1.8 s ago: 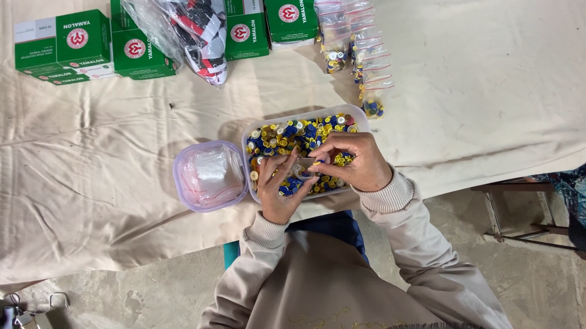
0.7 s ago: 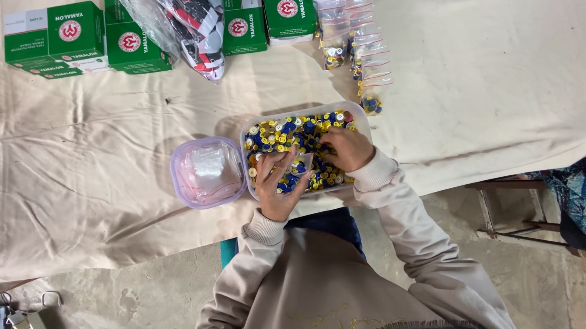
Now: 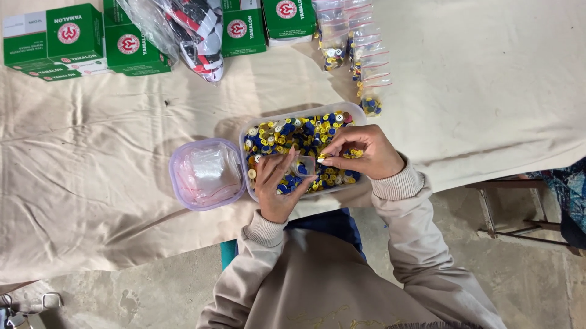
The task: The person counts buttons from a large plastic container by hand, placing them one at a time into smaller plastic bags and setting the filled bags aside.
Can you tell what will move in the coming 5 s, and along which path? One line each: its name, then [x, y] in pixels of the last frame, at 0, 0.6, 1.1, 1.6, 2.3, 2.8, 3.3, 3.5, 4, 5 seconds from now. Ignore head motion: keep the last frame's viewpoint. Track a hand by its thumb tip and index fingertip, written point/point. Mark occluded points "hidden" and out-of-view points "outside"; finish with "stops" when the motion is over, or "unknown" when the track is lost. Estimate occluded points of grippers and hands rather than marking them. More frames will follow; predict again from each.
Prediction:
pinch of yellow and blue buttons: [321, 158] [312, 165] [306, 163] hidden hidden hidden hidden hidden hidden hidden
pinch of yellow and white buttons: hidden hidden hidden hidden [326, 149] [317, 162] [316, 164] [315, 163] [312, 157] hidden
right hand: [323, 162]/[322, 151] [313, 166]/[311, 163] [308, 163]/[306, 160] [334, 162]/[329, 149] [331, 155]/[327, 143] [322, 167]/[317, 155] [319, 167]/[313, 157] [316, 166]/[312, 155] [310, 162]/[309, 152] [309, 158]/[312, 152]

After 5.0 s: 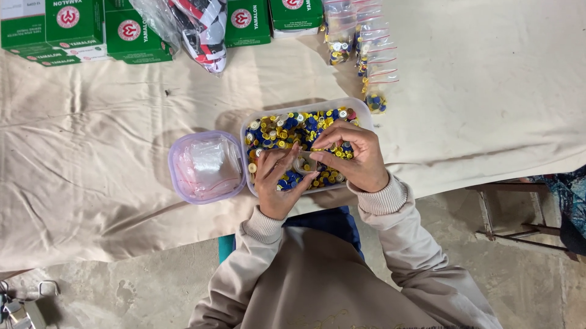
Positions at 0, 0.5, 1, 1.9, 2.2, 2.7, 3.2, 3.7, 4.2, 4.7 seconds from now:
small clear zip bag: [305, 162] [317, 146] [334, 126] [344, 47] [343, 45] [342, 48] stops
small clear zip bag: hidden hidden hidden [220, 163] [213, 163] [212, 164] [213, 161] [274, 146] [287, 139] [312, 158]
left hand: [316, 169]/[300, 147] [327, 157]/[307, 118] [341, 130]/[345, 128] [210, 165]/[203, 156] [214, 179]/[199, 162] [198, 155]/[192, 159] [194, 161]/[196, 157] [254, 147]/[254, 134] [266, 141]/[264, 131] [323, 182]/[319, 139]
right hand: [312, 155]/[315, 149] [324, 141]/[322, 117] [334, 128]/[331, 106] [352, 45]/[351, 47] [350, 42]/[351, 45] [348, 42]/[350, 42] [328, 54]/[332, 38] [291, 154]/[284, 153] [310, 156]/[306, 156] [304, 174]/[323, 175]

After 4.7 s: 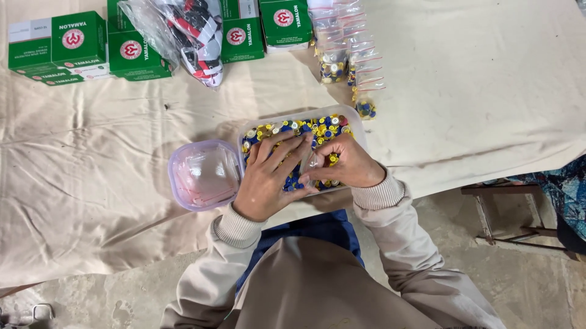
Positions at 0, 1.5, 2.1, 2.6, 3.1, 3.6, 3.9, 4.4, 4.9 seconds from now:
small clear zip bag: [307, 162] [300, 141] [300, 138] [284, 144] [286, 155] [296, 159] stops
pinch of blue and yellow buttons: hidden hidden hidden hidden hidden [321, 147] [322, 148] [311, 150] [304, 149]
left hand: [318, 185]/[312, 142] [295, 136]/[300, 122] [305, 141]/[301, 123] [296, 148]/[281, 129] [302, 165]/[278, 138] [311, 166]/[292, 140] stops
right hand: [300, 177]/[318, 178] [312, 141]/[306, 141] [316, 136]/[306, 139] [317, 132]/[314, 129] [314, 153]/[314, 146] [321, 152]/[321, 142] [323, 153]/[323, 146] [312, 156]/[311, 145] [308, 151]/[305, 143]

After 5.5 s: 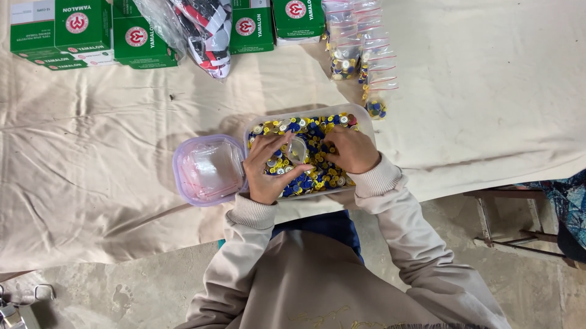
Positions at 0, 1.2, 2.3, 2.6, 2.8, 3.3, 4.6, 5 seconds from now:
small clear zip bag: [296, 152] [307, 159] stops
left hand: [311, 163]/[290, 131] [319, 169]/[302, 142] [316, 167]/[298, 140] [317, 168]/[299, 140] [318, 166]/[300, 138] [318, 169]/[300, 141] stops
right hand: [328, 153]/[327, 140] [317, 156]/[318, 145] [322, 141]/[320, 135] [331, 158]/[329, 147] [322, 166]/[321, 151] [320, 160]/[317, 154] [320, 160]/[320, 148] [327, 147]/[323, 140]

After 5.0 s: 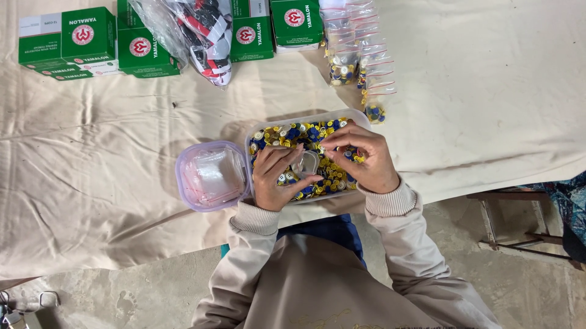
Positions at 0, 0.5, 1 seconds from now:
right hand: [326, 152]/[321, 144] [327, 167]/[326, 156] [327, 162]/[324, 151]

